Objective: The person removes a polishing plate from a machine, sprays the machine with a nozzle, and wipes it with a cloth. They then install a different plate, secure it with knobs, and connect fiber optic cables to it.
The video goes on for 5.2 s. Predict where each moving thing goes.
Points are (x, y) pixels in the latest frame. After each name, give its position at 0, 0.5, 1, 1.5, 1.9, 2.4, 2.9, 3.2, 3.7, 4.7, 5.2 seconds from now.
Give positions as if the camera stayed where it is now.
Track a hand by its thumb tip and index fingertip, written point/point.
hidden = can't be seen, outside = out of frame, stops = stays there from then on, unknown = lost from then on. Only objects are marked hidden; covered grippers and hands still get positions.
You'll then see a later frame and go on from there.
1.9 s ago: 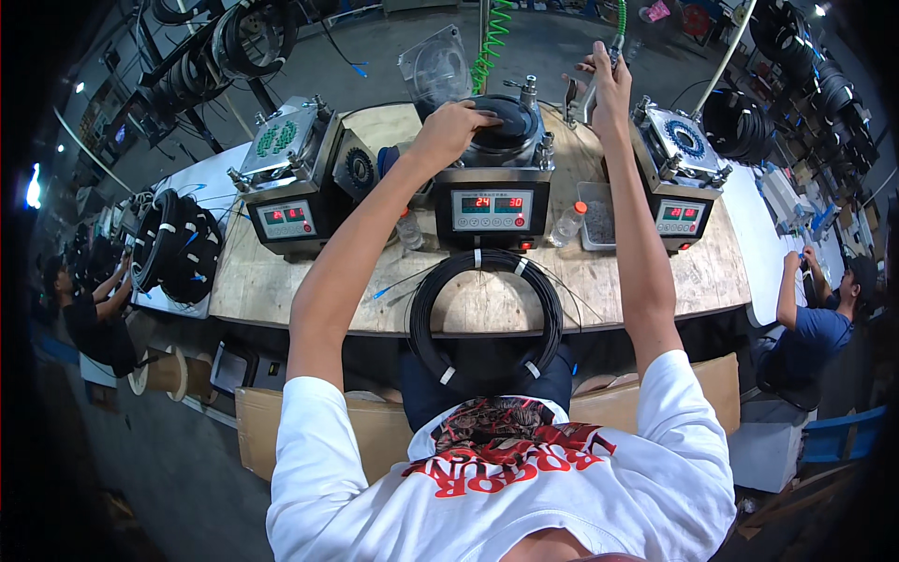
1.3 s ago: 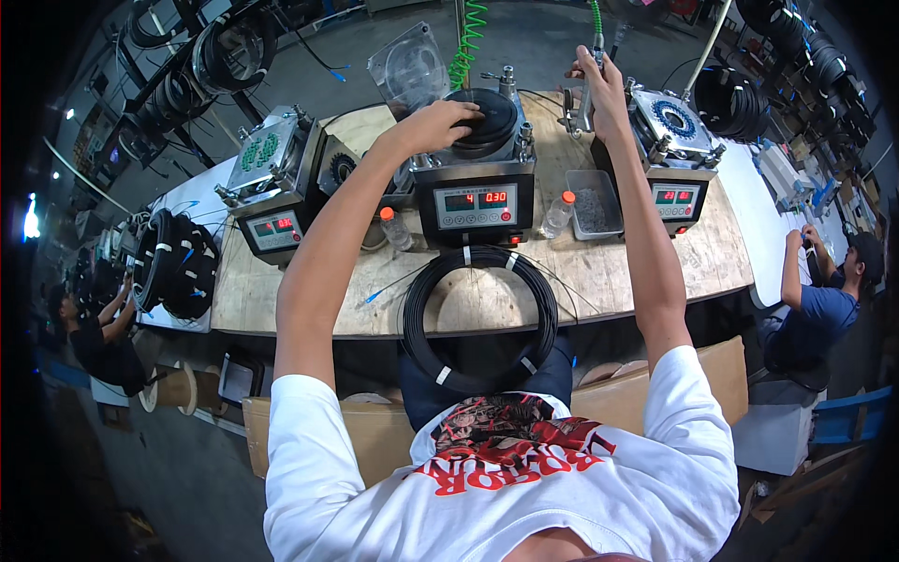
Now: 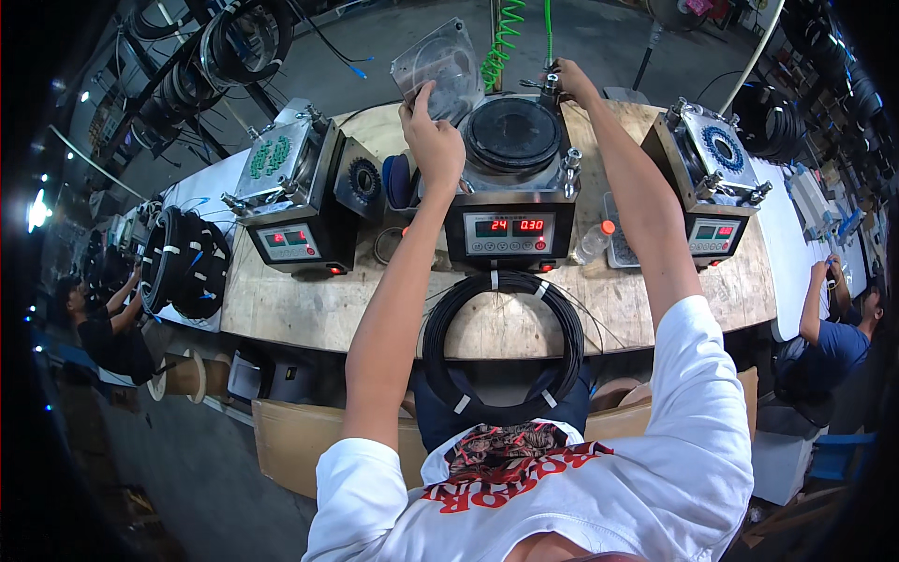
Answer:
spray nozzle with green coiled hose: (551, 81) (528, 93) stops
square metal plate with green connectors: (438, 70) (440, 69) (444, 69) (449, 66) (445, 68) (437, 67) (437, 70) (443, 69) (438, 72) (513, 68) (500, 96)
clear bottle with orange cap: (594, 242) (594, 242) (594, 240) (620, 147) (560, 119) (482, 114) (532, 126) (541, 108) (591, 214) (590, 230) (590, 230)
left hand: (438, 123)/(432, 85) (434, 114)/(430, 80) (432, 115)/(428, 82) (442, 116)/(436, 85) (444, 118)/(436, 88) (445, 119)/(438, 90) (443, 119)/(433, 89) (446, 117)/(434, 89) (428, 100)/(401, 91) (461, 93)/(481, 45) (454, 110)/(441, 91)
right hand: (543, 77)/(547, 72) (598, 116)/(590, 102) (587, 253)/(605, 220) (607, 158)/(619, 127) (592, 113)/(568, 89) (492, 88)/(485, 86) (547, 99)/(538, 95) (573, 117)/(569, 86) (587, 224)/(600, 195) (551, 75)/(557, 66) (550, 109)/(551, 85)

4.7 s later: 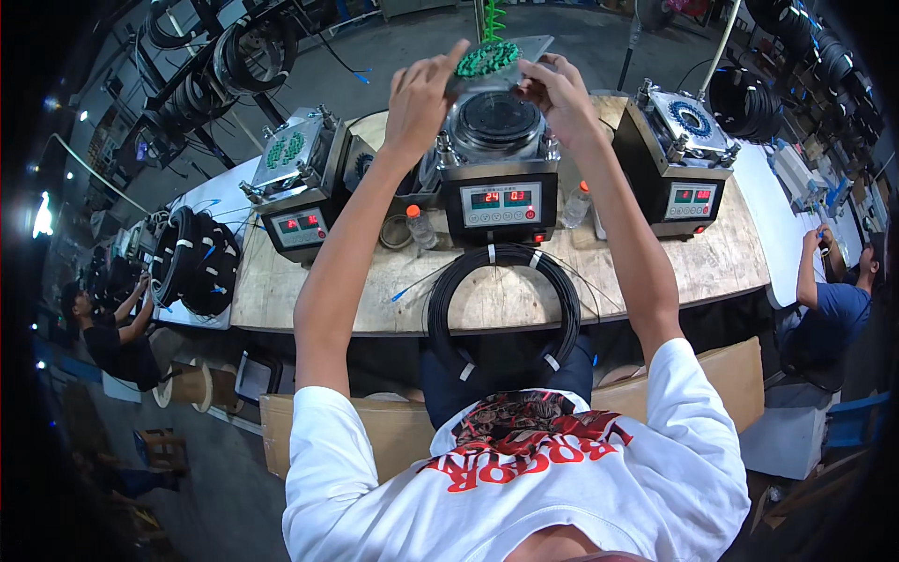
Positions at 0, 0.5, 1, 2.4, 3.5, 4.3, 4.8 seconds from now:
square metal plate with green connectors: (490, 62) (483, 92) (485, 105) (485, 113) stops
black fiber cable coil with white tape: (503, 315) (503, 315) (503, 315) (503, 315) (503, 315) (507, 319) (633, 283)
left hand: (449, 86)/(463, 44) (444, 105)/(433, 92) (449, 120)/(438, 106) (475, 121)/(459, 77) (413, 145)/(416, 127) (454, 295)/(437, 269) (570, 269)/(561, 225)
right hand: (521, 65)/(527, 59) (527, 98)/(527, 79) (530, 111)/(532, 94) (510, 117)/(516, 88) (554, 120)/(551, 114) (558, 301)/(570, 271) (671, 263)/(685, 240)

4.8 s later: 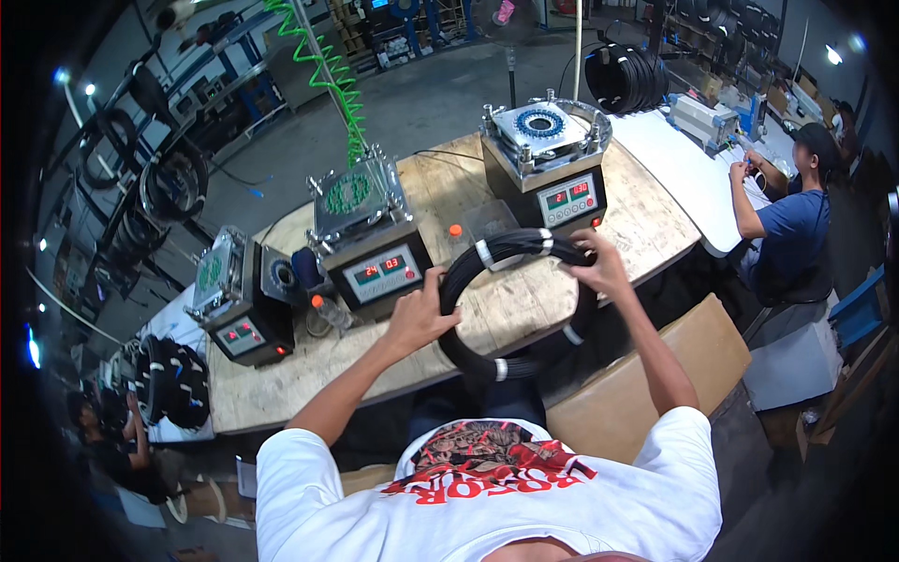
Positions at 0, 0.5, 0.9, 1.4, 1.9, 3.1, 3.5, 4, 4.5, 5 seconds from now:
black fiber cable coil with white tape: (517, 303) (571, 156) (564, 159) (564, 164) (555, 172) (557, 161) (556, 160) (556, 165) stops
left hand: (459, 310)/(439, 273) (515, 169)/(490, 142) (500, 168)/(482, 162) (472, 196)/(473, 196) (441, 192)/(435, 185) (507, 113)/(502, 110) (504, 114)/(499, 109) (500, 112)/(501, 110) (504, 112)/(503, 109) (509, 111)/(508, 109)
right hand: (563, 268)/(572, 240) (595, 133)/(605, 121) (582, 123)/(583, 122) (620, 137)/(614, 138) (641, 134)/(641, 134) (544, 105)/(538, 105) (538, 105)/(537, 105) (532, 112)/(531, 105) (537, 112)/(519, 109) (538, 115)/(541, 114)

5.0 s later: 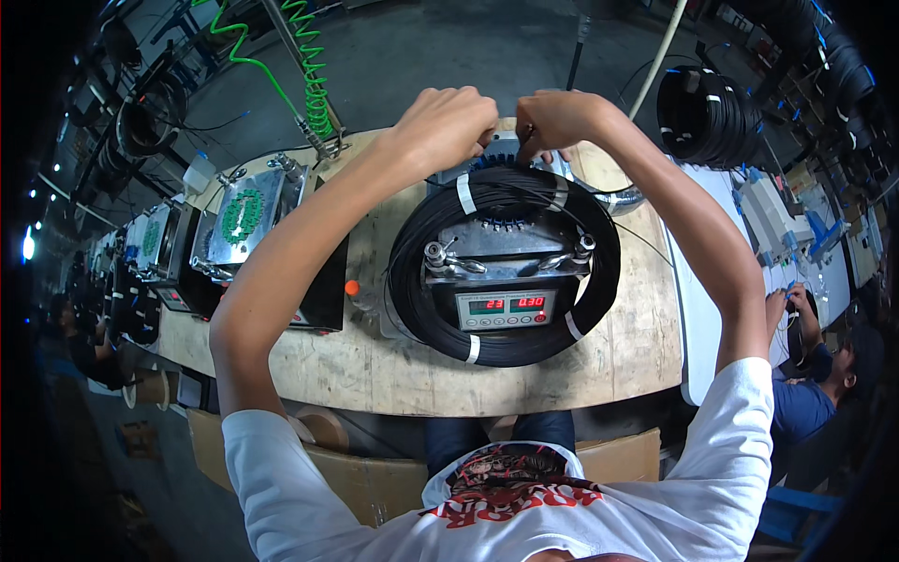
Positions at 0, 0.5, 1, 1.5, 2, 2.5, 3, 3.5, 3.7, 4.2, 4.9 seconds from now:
left hand: (474, 145)/(475, 139) (478, 143)/(483, 139) (497, 146)/(484, 146) (483, 144)/(491, 142) (466, 145)/(489, 141) (469, 139)/(489, 139) (466, 123)/(473, 120) (430, 109)/(433, 120) (413, 115)/(415, 116) (423, 111)/(413, 109) (388, 136)/(382, 120)
right hand: (527, 159)/(537, 155) (541, 138)/(546, 139) (542, 106)/(542, 119) (519, 126)/(545, 132) (556, 109)/(554, 103) (552, 118)/(548, 115) (581, 112)/(580, 91) (584, 231)/(587, 207) (582, 229)/(592, 213) (558, 244)/(593, 208) (551, 270)/(560, 237)

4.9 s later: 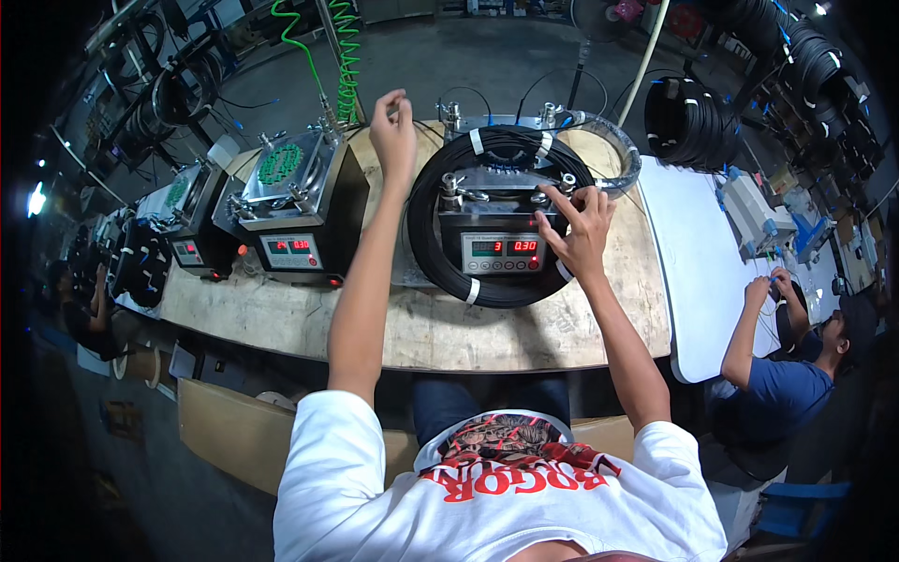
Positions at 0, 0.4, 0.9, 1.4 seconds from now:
left hand: (410, 108)/(406, 97) (479, 217)/(463, 201) (430, 207)/(420, 200) (437, 204)/(431, 204)
right hand: (540, 217)/(546, 188) (560, 201)/(573, 168) (558, 202)/(572, 173) (555, 214)/(554, 181)

